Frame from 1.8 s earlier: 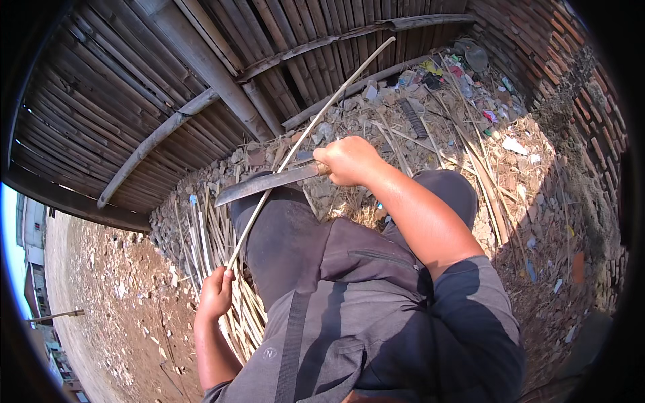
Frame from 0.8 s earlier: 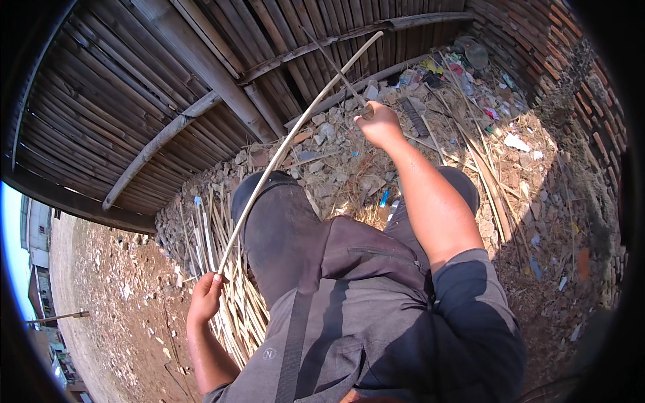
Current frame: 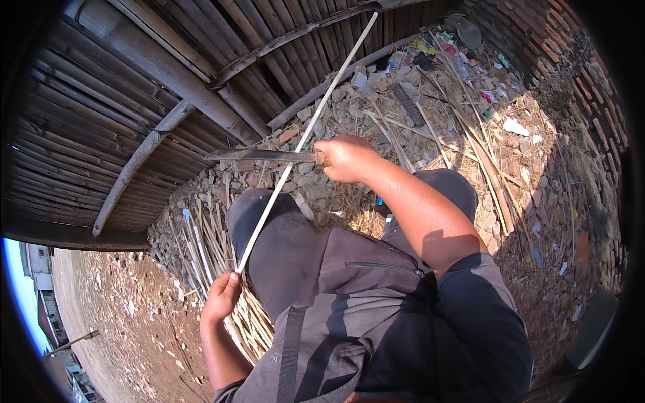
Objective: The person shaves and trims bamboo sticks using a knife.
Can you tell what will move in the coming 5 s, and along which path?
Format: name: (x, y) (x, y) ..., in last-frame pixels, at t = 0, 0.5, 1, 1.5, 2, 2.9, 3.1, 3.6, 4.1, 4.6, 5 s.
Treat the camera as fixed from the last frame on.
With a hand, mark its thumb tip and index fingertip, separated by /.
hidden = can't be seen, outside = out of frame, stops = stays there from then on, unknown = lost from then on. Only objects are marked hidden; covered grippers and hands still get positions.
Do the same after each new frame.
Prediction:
machete knife with wooden handle: (274, 155) (270, 187) (283, 154) (276, 185) (279, 175) (279, 179) (323, 103) (334, 85) (363, 50) (484, 180) (468, 215)
thin bamboo strip: (303, 139) (292, 138) (295, 133) (295, 148) (298, 149) (280, 158) (276, 172) (195, 221) hidden hidden hidden
left hand: (235, 272)/(239, 287) (236, 272)/(240, 287) (238, 270)/(243, 277) (241, 267)/(238, 280) (238, 272)/(232, 282) (215, 292)/(211, 299) (211, 294)/(208, 301) (219, 338)/(221, 346) (274, 350)/(273, 350) (246, 298)/(248, 300) (244, 288)/(244, 290)
right hand: (333, 166)/(326, 158) (327, 175)/(315, 164) (338, 165)/(332, 154) (336, 177)/(329, 169) (340, 173)/(332, 163) (342, 174)/(331, 168) (361, 136)/(360, 129) (359, 134)/(365, 129) (365, 101)/(375, 99) (480, 202)/(485, 203) (465, 242)/(473, 240)

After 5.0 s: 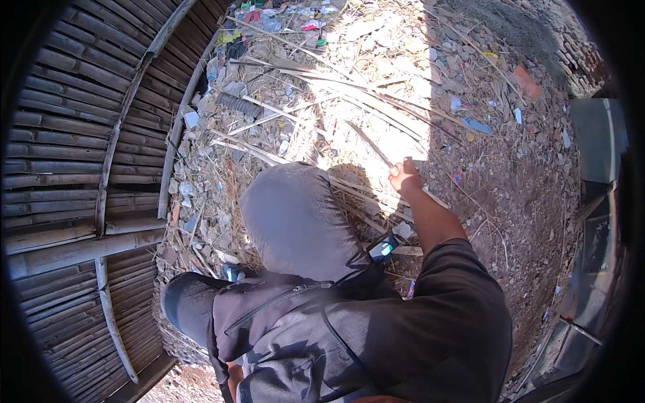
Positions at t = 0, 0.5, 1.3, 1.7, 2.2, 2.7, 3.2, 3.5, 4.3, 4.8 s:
machete knife with wooden handle: (374, 147) (369, 120) (372, 131) (355, 107) (246, 112) (167, 83) (158, 230) (161, 238) (160, 181) (156, 174)
flat bamboo strip: hidden (346, 98) (322, 100) (268, 119) (201, 268) (197, 301) (151, 259) (158, 256) (185, 265) (181, 264)
left hand: (246, 343)/(249, 344) (243, 345)/(245, 346) (218, 341)/(218, 339) (166, 319)/(162, 315) (168, 302)/(153, 296) (195, 344)/(197, 347) (158, 319)/(162, 319) (169, 322)/(171, 324) (198, 329)/(201, 334) (194, 327)/(199, 333)
right hand: (389, 175)/(397, 165) (393, 139)/(395, 136) (409, 160)/(410, 148) (419, 162)/(417, 141) (350, 221)/(340, 190) (231, 100)/(225, 86) (185, 225)/(182, 204) (190, 231)/(185, 212) (200, 188)/(199, 177) (198, 192)/(199, 174)

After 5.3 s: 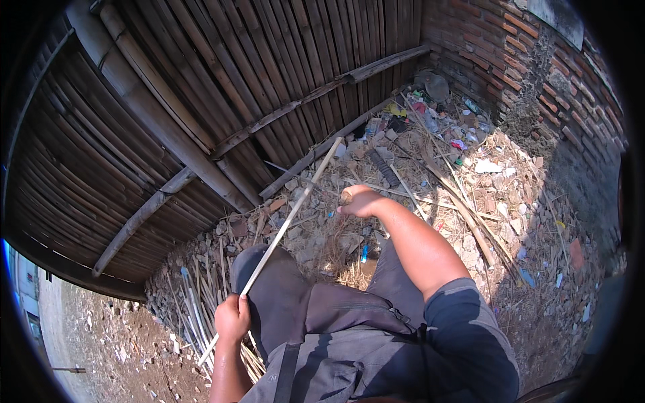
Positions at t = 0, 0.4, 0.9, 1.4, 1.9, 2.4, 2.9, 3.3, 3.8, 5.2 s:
machete knife with wooden handle: (309, 181) (286, 221) (292, 221) (287, 235) (290, 223) (311, 196) (307, 184) (298, 200) (291, 233) (288, 235)
flat bamboo strip: (275, 242) (279, 235) (280, 235) (279, 232) (280, 233) (278, 240) (282, 237) (276, 235) (288, 241) (286, 233)
right hand: (338, 215)/(343, 203) (332, 236)/(333, 224) (333, 234)/(336, 223) (333, 241)/(333, 229) (331, 240)/(333, 226) (339, 219)/(347, 201) (341, 214)/(343, 203) (341, 220)/(339, 211) (339, 231)/(336, 222) (335, 242)/(332, 233)

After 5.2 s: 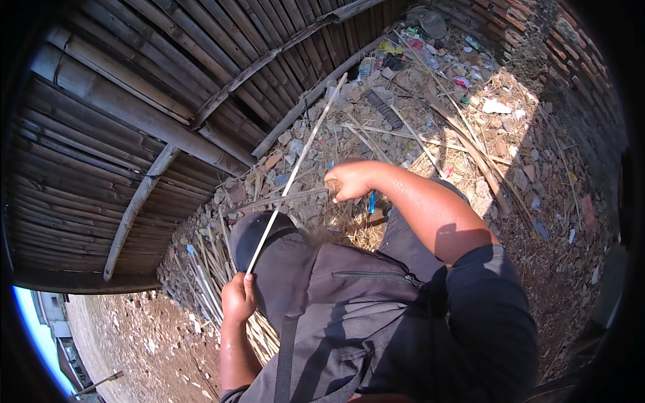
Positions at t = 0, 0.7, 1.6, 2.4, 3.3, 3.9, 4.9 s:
machete knife with wooden handle: (285, 197) (285, 167) (314, 113) (300, 143) (296, 136) (296, 134) (302, 141)
flat bamboo strip: (284, 194) (279, 195) (285, 200) (280, 202) (268, 206) (271, 204) (280, 210)
right hand: (338, 199)/(334, 189) (342, 175)/(336, 166) (351, 150)/(353, 140) (350, 158)/(347, 147) (339, 166)/(340, 156) (340, 164)/(338, 155) (350, 162)/(345, 158)

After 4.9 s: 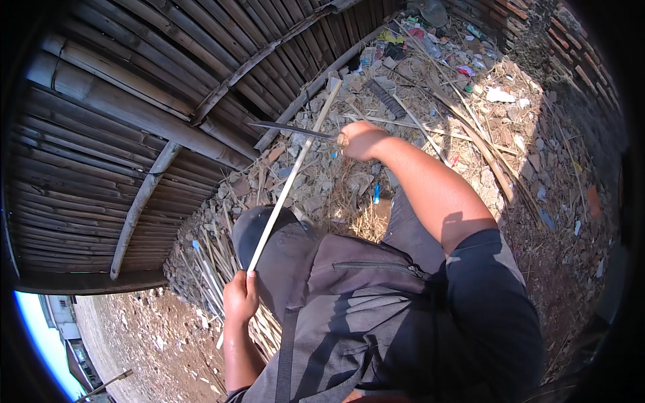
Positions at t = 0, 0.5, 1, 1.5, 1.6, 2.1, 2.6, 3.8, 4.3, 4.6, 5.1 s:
machete knife with wooden handle: (299, 131) (297, 123) (317, 102) (293, 131) (293, 130) (284, 143) (303, 116) (279, 108) (297, 78) (272, 154) (267, 176)
flat bamboo strip: (280, 203) (280, 201) (280, 203) (277, 198) (280, 197) (270, 200) (278, 203) (273, 194) (284, 191) (279, 182) (288, 183)
left hand: (251, 271)/(247, 285) (251, 270)/(248, 284) (250, 271)/(246, 285) (249, 271)/(247, 285) (251, 270)/(248, 285) (250, 268)/(248, 282) (248, 269)/(242, 282) (249, 268)/(245, 282) (246, 295)/(240, 308) (253, 281)/(250, 297) (254, 276)/(251, 291)
right hand: (349, 151)/(344, 146) (344, 149)/(343, 142) (354, 133)/(352, 129) (345, 145)/(337, 142) (345, 147)/(338, 143) (335, 163)/(331, 153) (345, 143)/(346, 139) (310, 156)/(318, 151) (311, 135)/(315, 133) (323, 166)/(322, 156) (322, 183)/(321, 175)

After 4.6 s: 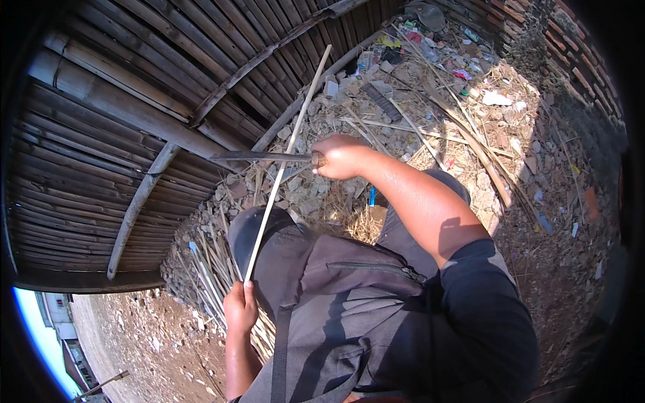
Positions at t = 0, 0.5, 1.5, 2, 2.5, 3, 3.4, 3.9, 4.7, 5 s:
machete knife with wooden handle: (270, 156) (266, 178) (271, 192) (281, 148) (289, 127) (344, 97) (281, 120) (274, 156) (305, 111) (261, 193)
flat bamboo strip: (277, 184) (285, 186) (284, 185) (283, 187) (291, 182) (297, 185) (279, 180) (278, 187) (283, 189) (280, 183)
left hand: (249, 282)/(246, 297) (250, 277)/(247, 291) (252, 275)/(248, 290) (251, 273)/(245, 287) (251, 273)/(244, 286) (249, 274)/(242, 287) (247, 278)/(242, 285) (247, 283)/(245, 294) (246, 280)/(241, 283) (244, 282)/(241, 286)
right hand: (320, 169)/(319, 160) (319, 186)/(318, 178) (324, 179)/(321, 172) (336, 160)/(335, 157) (339, 154)/(335, 149) (356, 130)/(361, 129) (331, 145)/(331, 138) (324, 168)/(318, 162) (342, 150)/(347, 149) (319, 182)/(316, 175)

